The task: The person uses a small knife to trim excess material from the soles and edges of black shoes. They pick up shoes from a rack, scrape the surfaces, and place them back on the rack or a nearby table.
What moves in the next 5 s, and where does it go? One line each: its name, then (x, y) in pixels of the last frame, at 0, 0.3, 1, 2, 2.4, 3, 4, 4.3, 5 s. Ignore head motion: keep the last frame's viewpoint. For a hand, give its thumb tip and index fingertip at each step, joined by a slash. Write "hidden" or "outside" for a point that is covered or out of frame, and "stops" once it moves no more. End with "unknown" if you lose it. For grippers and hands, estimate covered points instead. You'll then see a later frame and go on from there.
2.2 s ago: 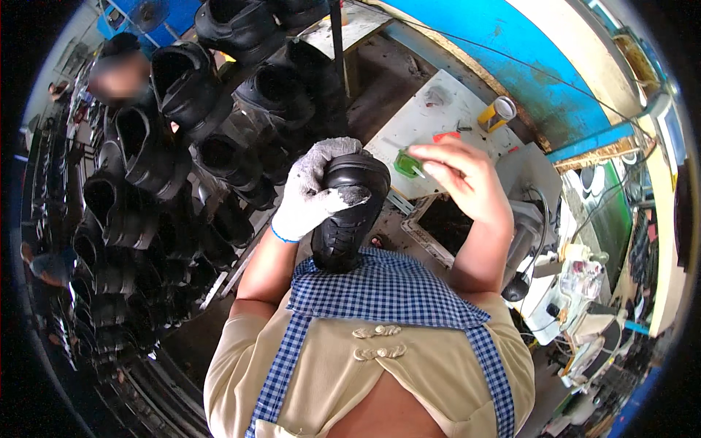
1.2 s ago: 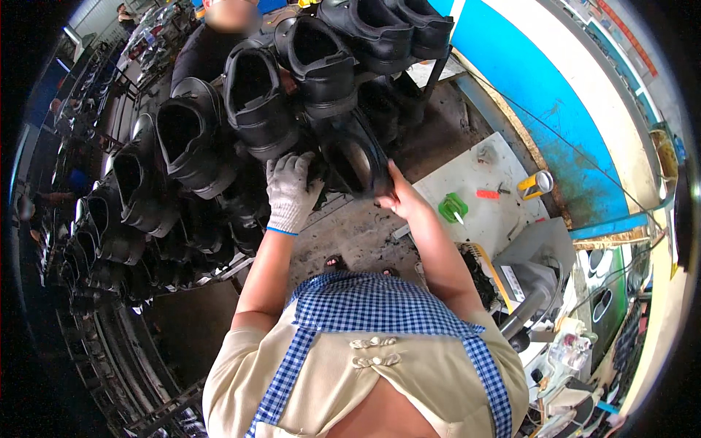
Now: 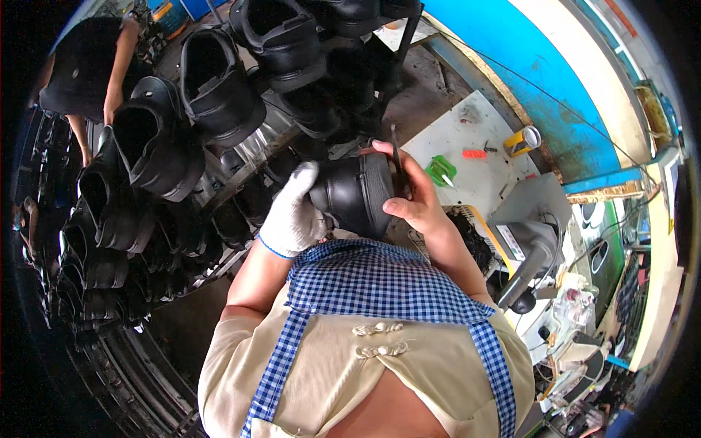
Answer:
black lace-up shoe: (353, 194) (402, 177) (422, 164) (409, 180) (382, 165) (369, 186) (378, 146) (408, 157) (376, 167)
left hand: (317, 167)/(344, 159) (399, 218)/(410, 198) (376, 137)/(360, 96) (380, 174)/(359, 99) (352, 149)/(331, 107) (375, 177)/(377, 127) (364, 116)/(362, 80) (370, 86)/(371, 73) (284, 131)/(279, 114)
right hand: (382, 210)/(379, 143) (435, 209)/(430, 177) (470, 209)/(443, 189) (452, 200)/(426, 187) (436, 188)/(417, 183) (433, 179)/(417, 161) (446, 201)/(459, 163) (426, 241)/(447, 196) (435, 225)/(440, 185)

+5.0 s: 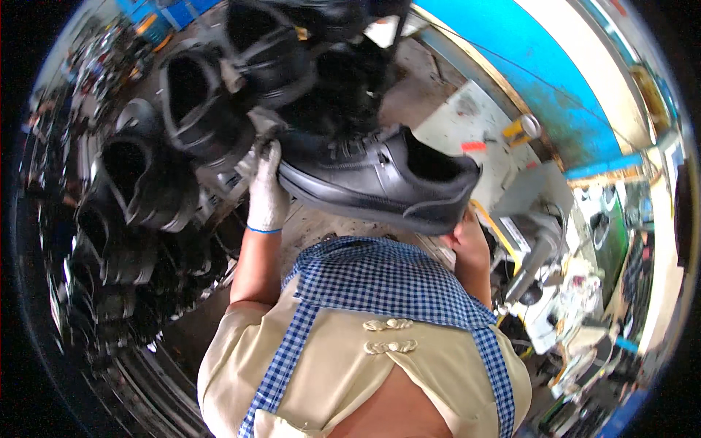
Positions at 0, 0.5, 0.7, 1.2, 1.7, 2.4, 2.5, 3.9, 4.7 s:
small trimming knife: hidden (324, 144) (299, 147) (312, 174) (321, 196) (325, 255) (323, 254) (339, 241) (343, 230)
black lace-up shoe: (375, 178) (252, 172) (257, 169) (265, 166) (254, 161) stops
left hand: (277, 145)/(271, 126) (255, 195)/(238, 178) (272, 213)/(256, 189) (263, 250)/(246, 222) (299, 270)/(285, 251) (310, 286)/(296, 267) (304, 288)/(290, 269) (296, 324)/(296, 319) (286, 306)/(286, 302)
right hand: (438, 228)/(441, 186) (299, 197)/(305, 150) (277, 179)/(288, 141) (284, 174)/(298, 144) (314, 208)/(313, 197) (326, 252)/(323, 253) (323, 254)/(322, 255) (340, 250)/(347, 246) (344, 236)/(353, 237)

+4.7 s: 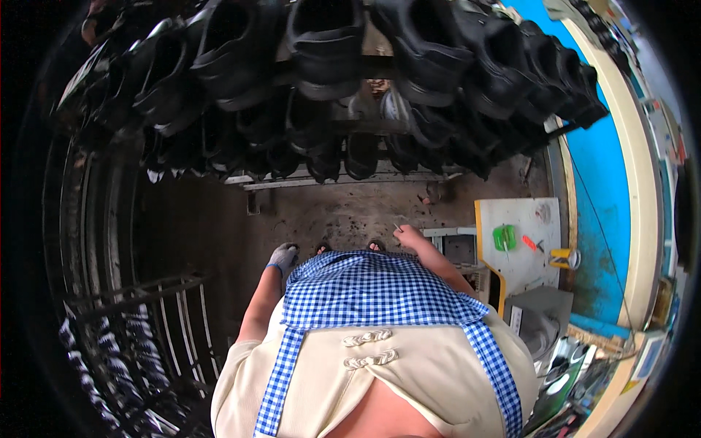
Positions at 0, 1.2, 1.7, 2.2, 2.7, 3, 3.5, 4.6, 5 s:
small trimming knife: (396, 227) hidden hidden hidden (341, 216) (337, 218) hidden (261, 229) (252, 232)
black lace-up shoe: (175, 82) (175, 82) (175, 82) (175, 82) (175, 82) (158, 73) (249, 258) (241, 242) (239, 250)
left hand: (298, 248)/(299, 245) (297, 262)/(299, 259) (291, 278)/(293, 273) (274, 282)/(278, 284) (158, 155)/(123, 137) (156, 117)/(149, 105) (195, 275)/(204, 252) (253, 249)/(260, 239) (255, 249)/(251, 240)
right hand: (394, 232)/(399, 238) (404, 238)/(403, 234) (392, 225)/(394, 228) (380, 227)/(383, 228) (339, 223)/(337, 224) (335, 227)/(330, 227) (279, 300)/(248, 247) (299, 238)/(272, 230) (291, 241)/(264, 233)

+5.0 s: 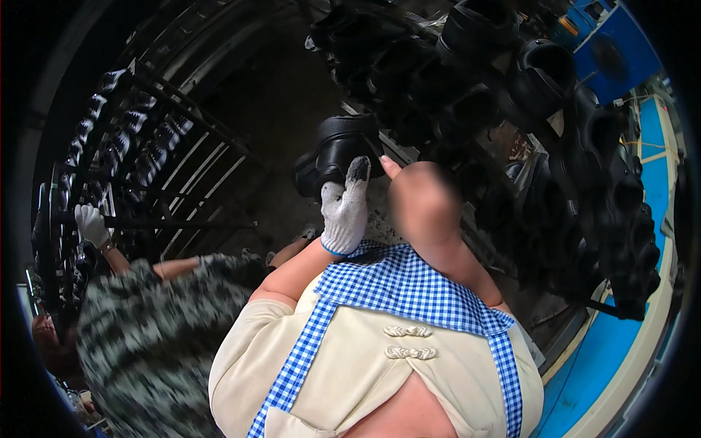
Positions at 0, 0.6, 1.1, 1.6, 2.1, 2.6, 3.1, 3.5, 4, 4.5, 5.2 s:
small trimming knife: (376, 151) (372, 153) (383, 145) (418, 174) (430, 184) (421, 213) (414, 214) (409, 215) (403, 216) (407, 224) (432, 250)
black lace-up shoe: (337, 155) (330, 160) (338, 170) (371, 176) (361, 190) (355, 61) (423, 24) (420, 32) stops
left hand: (358, 165)/(357, 157) (355, 169)/(355, 161) (366, 179)/(365, 173) (375, 186)/(382, 174) (368, 204)/(370, 194) (348, 180)/(337, 163) (386, 60)/(410, 33) (394, 175)/(408, 146) (387, 221)/(396, 204) (399, 235)/(412, 222) (430, 188)/(449, 173)
right hand: (394, 186)/(386, 160) (390, 189)/(381, 163) (395, 175)/(386, 151) (404, 179)/(405, 161) (409, 188)/(410, 189) (414, 227)/(413, 230) (439, 238)/(440, 253) (450, 227)/(439, 247) (390, 230)/(387, 241) (394, 236)/(389, 242) (424, 248)/(415, 252)

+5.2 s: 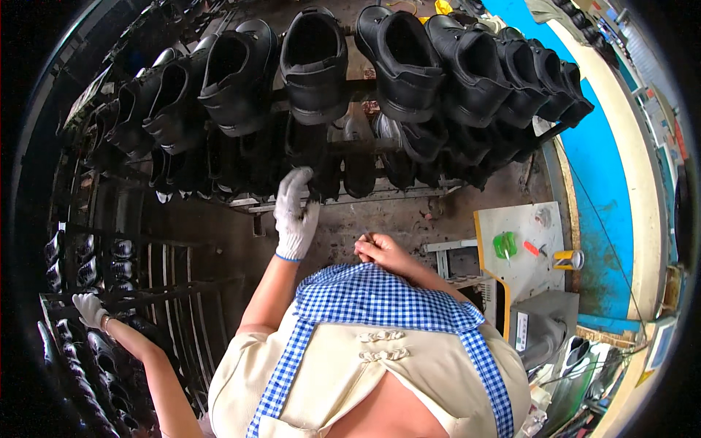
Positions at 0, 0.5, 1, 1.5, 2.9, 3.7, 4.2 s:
small trimming knife: (366, 238) (364, 236) (364, 239) (356, 227) (355, 229) (355, 238) (311, 196)
pair of black shoes: hidden hidden hidden hidden hidden (236, 205) (266, 244)
left hand: (309, 198)/(308, 172) (307, 165)/(304, 144) (323, 151)/(318, 129) (323, 244)/(318, 224) (228, 171)/(223, 168) (227, 204)/(225, 206) (263, 277)/(255, 271)
right hand: (357, 243)/(355, 253) (353, 242)/(353, 251) (352, 245)/(353, 253) (353, 244)/(355, 252) (349, 244)/(350, 251) (341, 245)/(344, 253) (305, 214)/(305, 214)

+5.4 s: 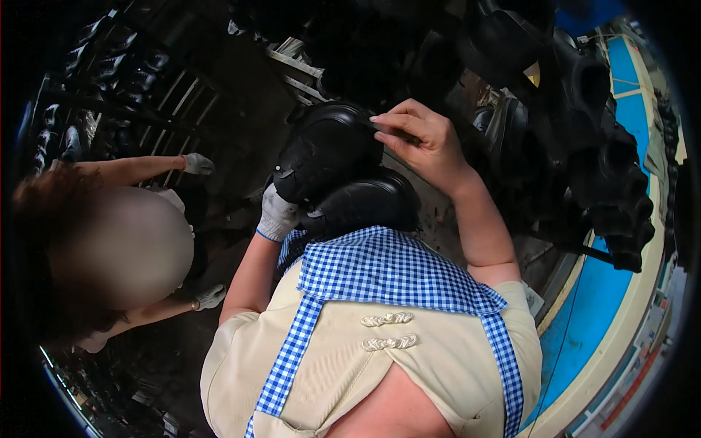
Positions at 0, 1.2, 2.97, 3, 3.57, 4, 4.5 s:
pair of black shoes: (344, 175) (329, 179) (299, 71) (300, 71) (300, 69) hidden hidden
left hand: (311, 199)/(315, 174) (290, 196)/(299, 174) (304, 48)/(296, 41) (304, 45)/(295, 38) (347, 83)/(343, 64) (365, 85)/(359, 78) (354, 99)/(350, 99)
right hand: (379, 139)/(376, 124) (378, 143)/(384, 138) (384, 230)/(386, 232) (384, 230)/(386, 231) (386, 228)/(385, 228) (386, 249)/(389, 247) (403, 210)/(411, 196)

